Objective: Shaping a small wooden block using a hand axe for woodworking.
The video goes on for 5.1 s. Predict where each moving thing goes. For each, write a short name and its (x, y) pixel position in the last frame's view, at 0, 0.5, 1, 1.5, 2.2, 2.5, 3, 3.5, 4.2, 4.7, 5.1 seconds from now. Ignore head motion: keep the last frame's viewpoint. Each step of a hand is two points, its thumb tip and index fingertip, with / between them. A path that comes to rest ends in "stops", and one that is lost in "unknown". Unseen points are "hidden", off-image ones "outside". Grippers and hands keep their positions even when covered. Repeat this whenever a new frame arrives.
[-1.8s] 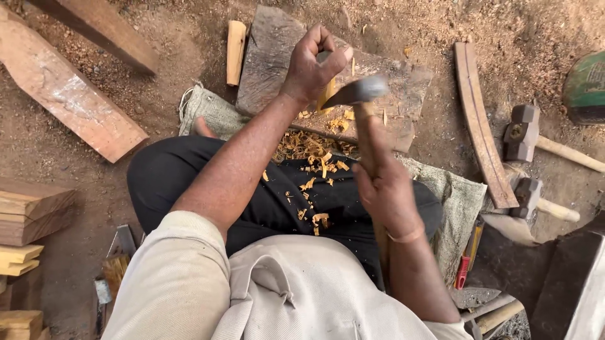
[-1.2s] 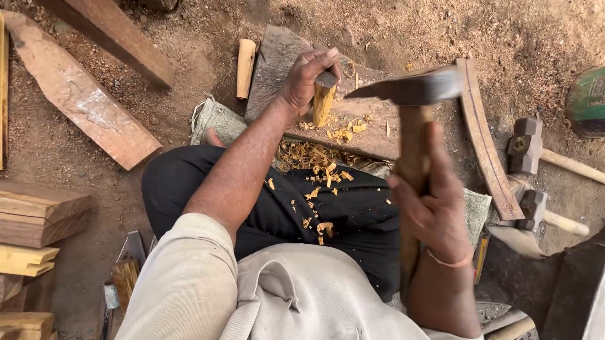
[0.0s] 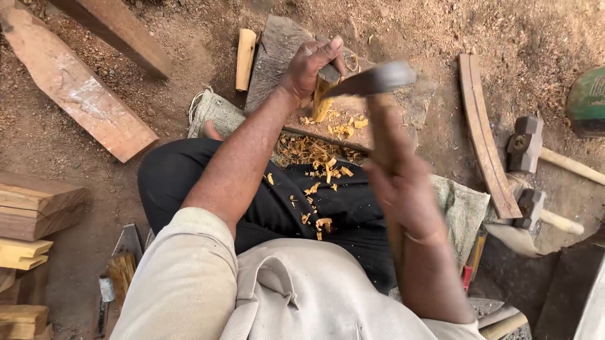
hand axe with wooden handle: (384, 113) (353, 124) (352, 128) (377, 120) (443, 114) (393, 112) (408, 105) (408, 103) (383, 118) (358, 126) (387, 124)
left hand: (334, 42)/(335, 68) (334, 40)/(338, 66) (332, 36)/(338, 63) (345, 52)/(345, 62) (347, 58)/(342, 66) (343, 55)/(341, 61) (348, 56)/(343, 64) (347, 51)/(343, 59) (340, 50)/(337, 59) (346, 57)/(342, 63) (346, 54)/(341, 62)
right hand: (371, 163)/(391, 105) (355, 167)/(367, 121) (359, 169)/(368, 123) (370, 171)/(389, 115) (410, 165)/(461, 115) (386, 164)/(409, 111) (394, 158)/(424, 109) (389, 162)/(415, 107) (374, 163)/(386, 107) (370, 165)/(394, 114) (376, 171)/(402, 119)

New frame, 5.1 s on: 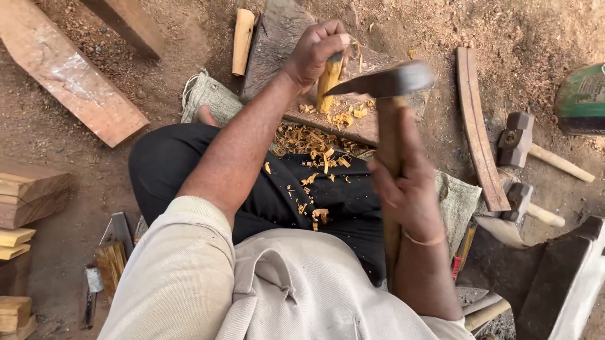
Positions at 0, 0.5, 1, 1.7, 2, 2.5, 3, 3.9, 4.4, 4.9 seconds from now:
hand axe with wooden handle: (390, 115) (376, 117) (367, 113) (401, 113) (364, 117) (367, 125) (415, 106) (365, 113) (395, 94) (382, 107)
small yellow wooden block: (329, 81) (329, 82) (336, 79) (338, 80) (343, 82) (335, 81) (333, 77) stops
left hand: (347, 38)/(342, 47) (348, 39)/(344, 44) (357, 44)/(347, 47) (367, 45)/(355, 50) (371, 50)/(354, 56) (363, 44)/(356, 43) (350, 29)/(349, 48) stops
right hand: (377, 164)/(406, 110) (369, 168)/(387, 115) (360, 161)/(375, 106) (385, 160)/(417, 113) (359, 161)/(376, 112) (358, 165)/(379, 122) (390, 164)/(430, 111) (360, 166)/(377, 111) (380, 153)/(413, 97) (372, 166)/(395, 115)

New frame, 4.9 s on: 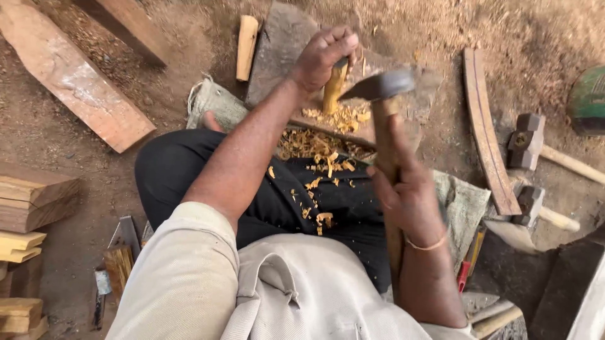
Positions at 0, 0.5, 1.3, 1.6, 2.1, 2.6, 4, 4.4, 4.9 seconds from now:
hand axe with wooden handle: (384, 115) (404, 116) (364, 152) (371, 128) (472, 123) (430, 117) (429, 119) (441, 123) (362, 136)
small yellow wooden block: (335, 85) (330, 84) (343, 78) (344, 73) (334, 83) (334, 85) (332, 86) (335, 82) (342, 74)
left hand: (353, 42)/(347, 57) (351, 38)/(344, 54) (357, 36)/(361, 53) (344, 14)/(357, 37) (353, 39)/(349, 52) (352, 41)/(349, 55) (350, 41)/(346, 55) (351, 35)/(347, 48) (355, 43)/(347, 55)
right hand: (375, 172)/(396, 122) (385, 172)/(419, 122) (405, 183)/(464, 125) (353, 176)/(380, 133) (419, 177)/(489, 131) (397, 168)/(443, 125) (394, 170)/(437, 125) (390, 171)/(431, 114) (385, 188)/(399, 133)

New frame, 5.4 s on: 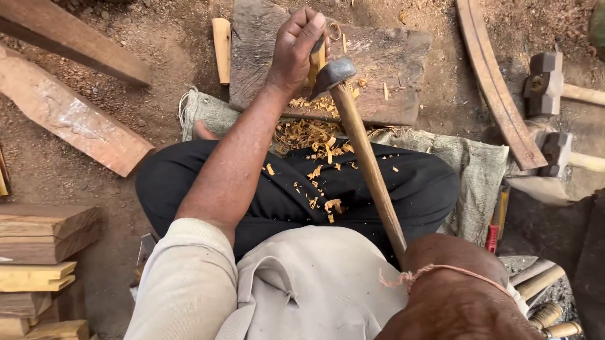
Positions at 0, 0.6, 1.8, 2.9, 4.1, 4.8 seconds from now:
hand axe with wooden handle: (352, 118) (352, 118) (404, 85) (348, 100) (376, 103) (347, 110)
small yellow wooden block: (317, 64) (320, 60) (307, 76) (302, 72) (305, 78) (307, 74)
left hand: (320, 21)/(322, 36) (317, 20)/(320, 35) (314, 31)/(315, 41) (305, 25)/(308, 39) (311, 28)/(310, 40) (308, 23)/(305, 38)
right hand: outside/(486, 333) (508, 314)/(487, 293) (379, 165)/(415, 114) (362, 155)/(377, 96) (362, 168)/(386, 118) (348, 170)/(358, 116)

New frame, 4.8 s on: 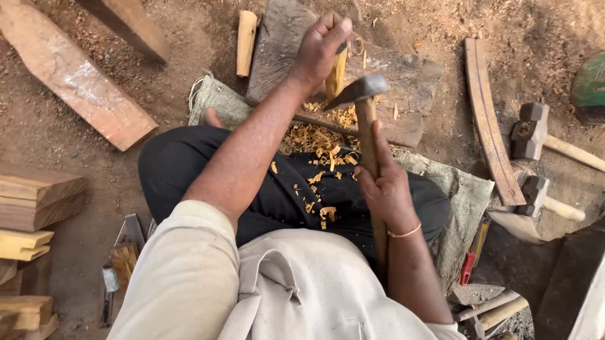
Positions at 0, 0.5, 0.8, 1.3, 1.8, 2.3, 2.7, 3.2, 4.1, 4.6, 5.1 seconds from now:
hand axe with wooden handle: (366, 116) (402, 96) (454, 104) (489, 116) (458, 107) (437, 112) (446, 109) (423, 107) (403, 115) (426, 111) (425, 114)
small yellow wooden block: (336, 74) (330, 81) (333, 82) (333, 81) (333, 80) (331, 78) (330, 75) (329, 75) (333, 86) (345, 61) (362, 25)
left hand: (349, 24)/(340, 39) (344, 32)/(344, 55) (349, 33)/(351, 58) (351, 34)/(351, 61) (349, 30)/(350, 57) (345, 27)/(347, 51) (341, 24)/(343, 49) (342, 25)/(341, 46) (351, 51)/(332, 46) unknown
right hand: (359, 173)/(378, 123) (385, 165)/(430, 111) (414, 170)/(478, 129) (428, 179)/(520, 143) (415, 172)/(482, 129) (395, 172)/(445, 126) (401, 173)/(456, 120) (392, 169)/(434, 118) (390, 165)/(421, 121) (403, 155)/(447, 112) (402, 156)/(447, 111)

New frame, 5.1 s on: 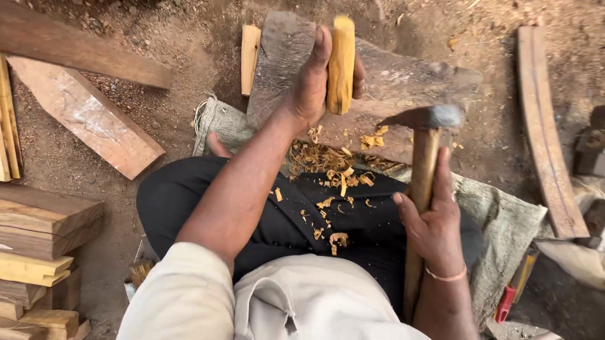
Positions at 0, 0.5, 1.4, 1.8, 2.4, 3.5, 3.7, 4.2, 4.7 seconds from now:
hand axe with wooden handle: (425, 151) (411, 141) (381, 148) (364, 146) (389, 141) (432, 157) (376, 147) (367, 152) (377, 150)
small yellow wooden block: (341, 65) (338, 105) (338, 110) (332, 109) (336, 103) (334, 110) (334, 110) (331, 105) (330, 98)
left hand: (319, 41)/(355, 68) (349, 74)/(347, 77) (359, 83)/(352, 86) (354, 82)/(349, 87) (352, 72)/(348, 75) (354, 76)/(349, 88) (356, 74)/(352, 91) (347, 66)/(346, 79) (336, 56)/(340, 68)
right hand: (399, 196)/(450, 150) (391, 206)/(426, 151) (377, 206)/(393, 157) (380, 205)/(400, 155) (377, 205)/(399, 156) (397, 214)/(440, 175) (377, 202)/(398, 152) (366, 204)/(382, 155) (369, 201)/(385, 156)

